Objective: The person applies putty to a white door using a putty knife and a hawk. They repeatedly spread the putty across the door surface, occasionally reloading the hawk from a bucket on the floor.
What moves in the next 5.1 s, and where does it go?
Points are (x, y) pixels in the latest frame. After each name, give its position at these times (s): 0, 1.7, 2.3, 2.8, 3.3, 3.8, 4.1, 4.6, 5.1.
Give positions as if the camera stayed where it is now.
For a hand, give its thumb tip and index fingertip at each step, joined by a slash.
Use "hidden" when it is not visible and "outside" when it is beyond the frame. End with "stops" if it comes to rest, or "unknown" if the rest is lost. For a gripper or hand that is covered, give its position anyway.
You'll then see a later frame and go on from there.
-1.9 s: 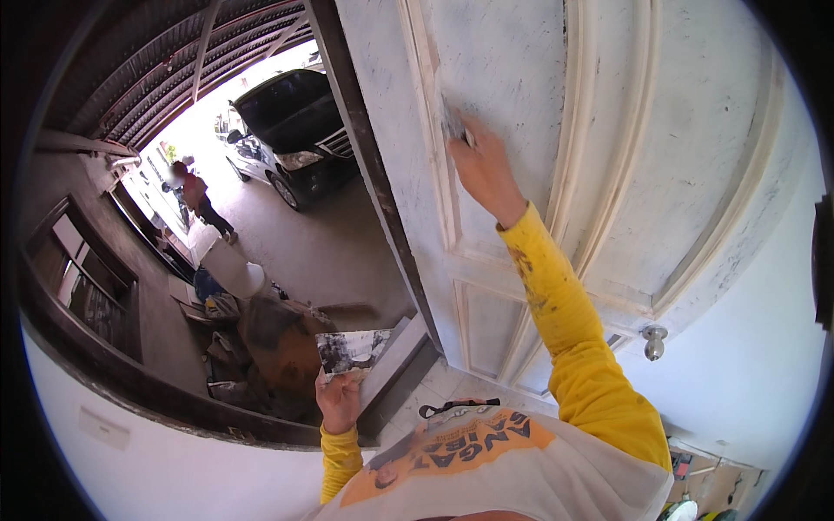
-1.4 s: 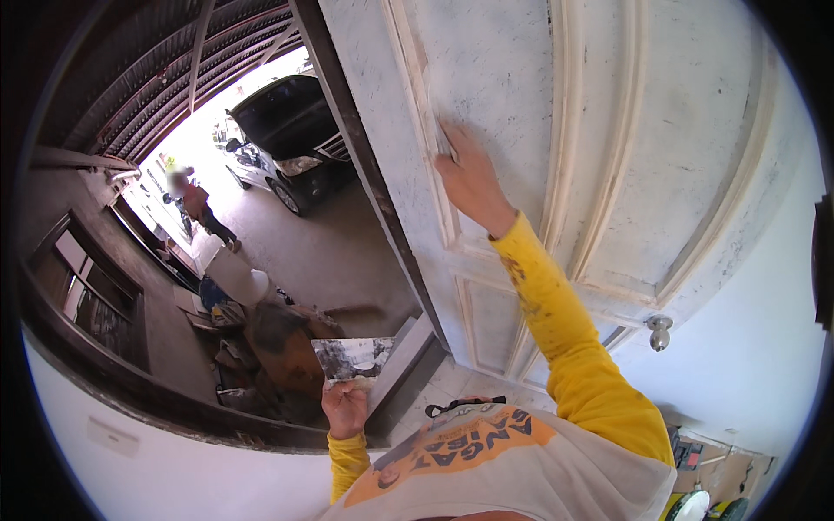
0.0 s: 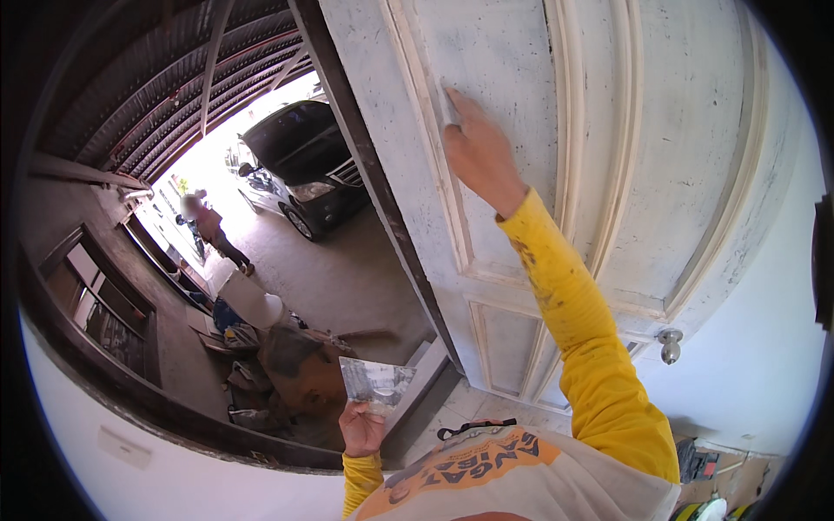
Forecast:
dark putty-stained scraper blade: (450, 109) (453, 97) (480, 97) (478, 169) (460, 176) (477, 177) (468, 200) (466, 196) (458, 159)
wide shiny putty blade: (375, 384) (373, 386) (386, 385) (381, 392) (387, 392) stops
left hand: (361, 406)/(363, 385) (358, 420)/(362, 406) (371, 404)/(377, 389) (364, 411)/(371, 392) (368, 412)/(375, 396) (369, 413)/(375, 395) (373, 419)/(376, 395) (376, 415)/(382, 394) (371, 410)/(378, 391)
right hand: (448, 129)/(449, 96) (425, 113)/(417, 92) (466, 88)/(464, 79) (478, 176)/(479, 147) (466, 203)/(468, 165) (478, 200)/(478, 167) (466, 207)/(466, 176) (463, 209)/(465, 175) (460, 182)/(460, 150)

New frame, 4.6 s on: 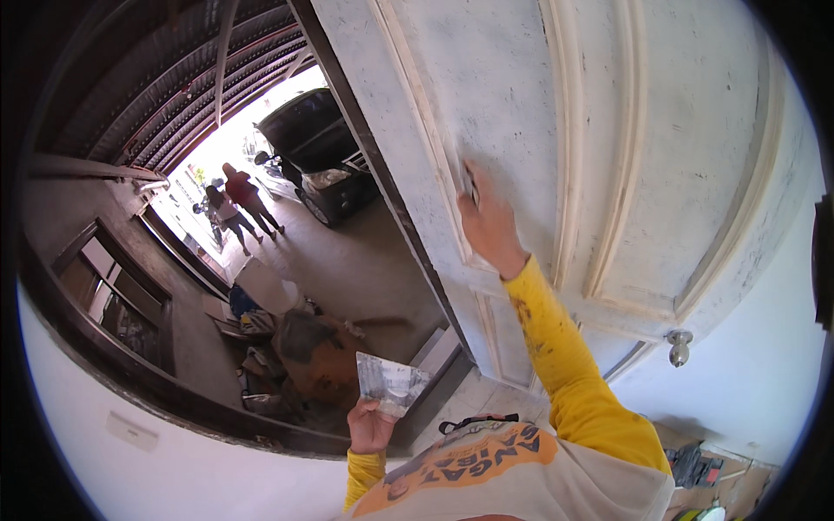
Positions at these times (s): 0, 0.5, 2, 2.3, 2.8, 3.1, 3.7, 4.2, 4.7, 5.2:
dark putty-stained scraper blade: (468, 181) (459, 142) (468, 204) (461, 186) (453, 184) (454, 163) (462, 185) (453, 176) (459, 170) (461, 175)
right hand: (465, 194)/(467, 159) (461, 166)/(461, 133) (466, 215)/(471, 177) (459, 202)/(463, 164) (456, 202)/(459, 163) (460, 185)/(460, 149) (459, 198)/(464, 163) (453, 191)/(458, 153) (457, 177)/(459, 143) (450, 183)/(459, 148)

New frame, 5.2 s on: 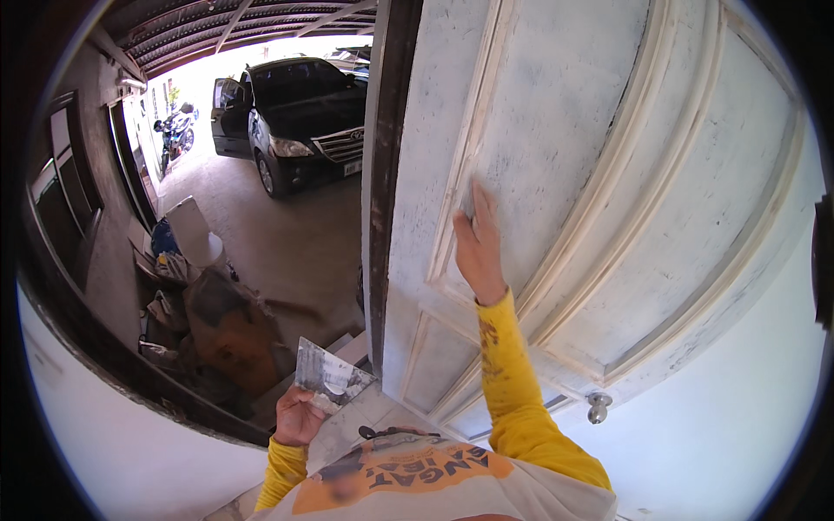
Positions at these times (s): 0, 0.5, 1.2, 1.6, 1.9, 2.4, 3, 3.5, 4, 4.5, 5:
dark putty-stained scraper blade: (472, 203) (474, 224) (465, 223) (448, 227) (463, 251) (459, 220) (459, 247) (468, 224) (475, 197) (472, 214) (481, 238)
left hand: (308, 392)/(317, 372) (310, 388)/(321, 374) (303, 390)/(316, 367) (305, 392)/(318, 366) (303, 392)/(317, 372) (305, 393)/(318, 375) (305, 393)/(316, 376) (302, 394)/(314, 380) (301, 398)/(312, 376) (304, 391)/(313, 385) (302, 396)/(308, 391)
right hand: (461, 206)/(479, 178) (469, 221)/(480, 196) (460, 235)/(469, 214) (440, 238)/(464, 216) (454, 257)/(467, 233) (453, 238)/(465, 217) (455, 247)/(466, 226) (458, 233)/(471, 208) (467, 214)/(479, 191) (475, 208)/(483, 185) (471, 242)/(482, 221)

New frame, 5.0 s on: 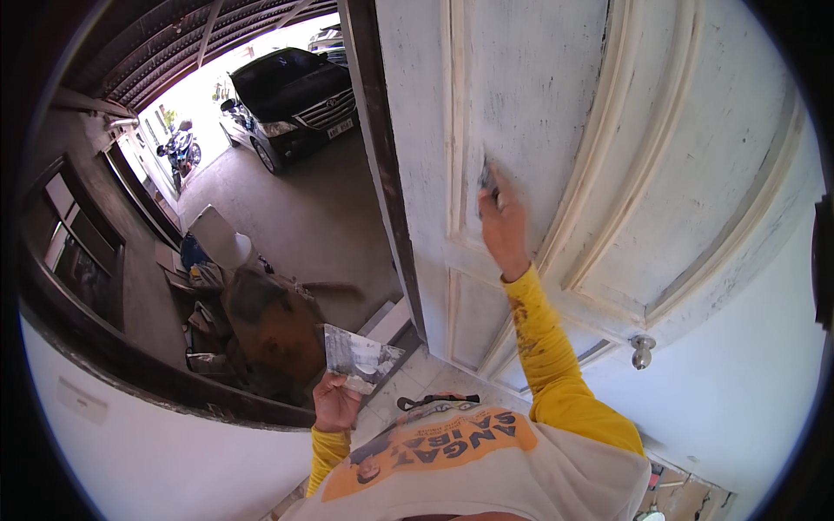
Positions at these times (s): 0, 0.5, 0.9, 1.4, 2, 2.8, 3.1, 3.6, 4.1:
dark putty-stained scraper blade: (489, 182) (477, 205) (464, 194) (466, 186) (478, 197) (385, 291) (377, 308) (492, 208) (472, 201)
wide shiny putty blade: (358, 357) (359, 355) (363, 354) (362, 354) (361, 355) (314, 323) (334, 334) (318, 343) (321, 354)
left hand: (335, 376)/(340, 371) (336, 373)/(343, 368) (341, 371)/(350, 352) (339, 371)/(346, 358) (333, 373)/(341, 362) (284, 332)/(294, 310) (321, 349)/(322, 326) (308, 356)/(311, 340) (310, 367)/(308, 350)
right hand: (479, 189)/(487, 164) (467, 217)/(476, 191) (456, 209)/(470, 187) (462, 201)/(471, 179) (471, 199)/(482, 180) (419, 303)/(398, 289) (397, 344)/(390, 295) (490, 230)/(491, 217) (469, 223)/(480, 203)

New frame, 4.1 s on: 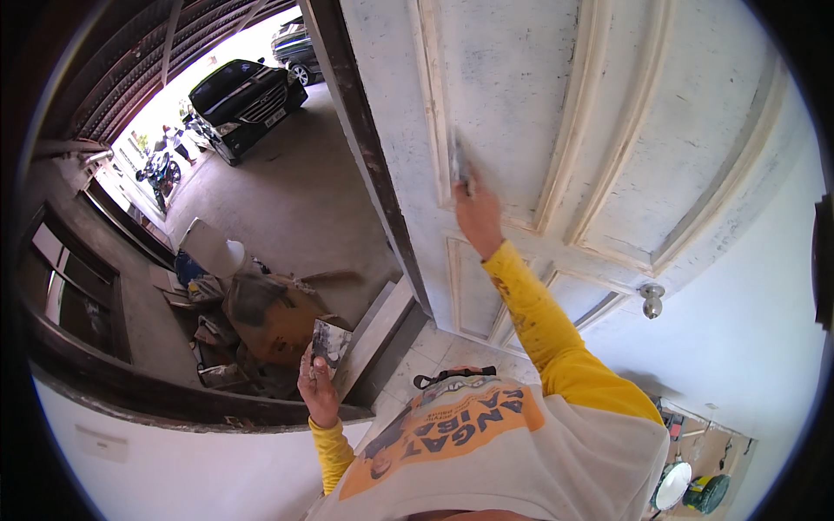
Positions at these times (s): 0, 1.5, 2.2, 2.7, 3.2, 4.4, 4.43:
dark putty-stained scraper blade: (460, 164) (397, 315) (354, 266) (346, 257) (365, 262) (461, 165) (453, 168)
wide shiny putty blade: (328, 344) (357, 323) (289, 302) (285, 303) (333, 315) (332, 335) (334, 334)
left hand: (319, 359)/(315, 342) (339, 318)/(357, 300) (278, 332)/(289, 311) (283, 333)/(283, 308) (324, 348)/(338, 323) (329, 350)/(327, 331) (330, 349)/(329, 330)
right hand: (460, 187)/(468, 165) (412, 318)/(379, 317) (375, 256)/(353, 259) (370, 253)/(350, 259) (387, 273)/(366, 270) (456, 195)/(460, 187) (450, 196)/(455, 186)

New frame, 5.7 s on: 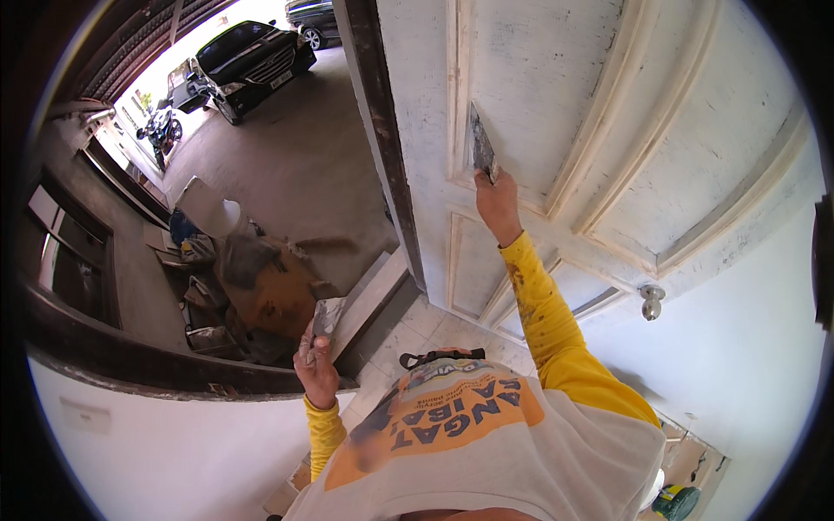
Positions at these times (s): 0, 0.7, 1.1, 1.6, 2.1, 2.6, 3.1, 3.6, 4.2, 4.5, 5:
dark putty-stained scraper blade: (481, 145) (468, 156) (486, 152) (475, 182) (475, 159) (475, 148) (475, 142) (463, 183) (529, 303) (523, 278) (587, 307)
wide shiny putty blade: (326, 319) (332, 318) (337, 312) (332, 313) (332, 320) (335, 321) (335, 320) (344, 310) (394, 348) (397, 338) (463, 332)
left hand: (320, 337)/(319, 318) (326, 337)/(323, 317) (331, 329)/(331, 312) (330, 335)/(324, 319) (327, 346)/(312, 332) (327, 340)/(327, 329) (327, 341)/(323, 330) (335, 330)/(328, 315) (372, 326)/(380, 323) (383, 331)/(401, 315) (435, 328)/(452, 314)
right hand: (478, 173)/(479, 164) (461, 182)/(466, 168) (481, 175)/(480, 177) (465, 196)/(468, 186) (476, 179)/(475, 177) (470, 169)/(469, 166) (467, 167)/(474, 153) (461, 200)/(465, 185) (513, 325)/(518, 304) (520, 295)/(525, 271) (594, 316)/(597, 293)

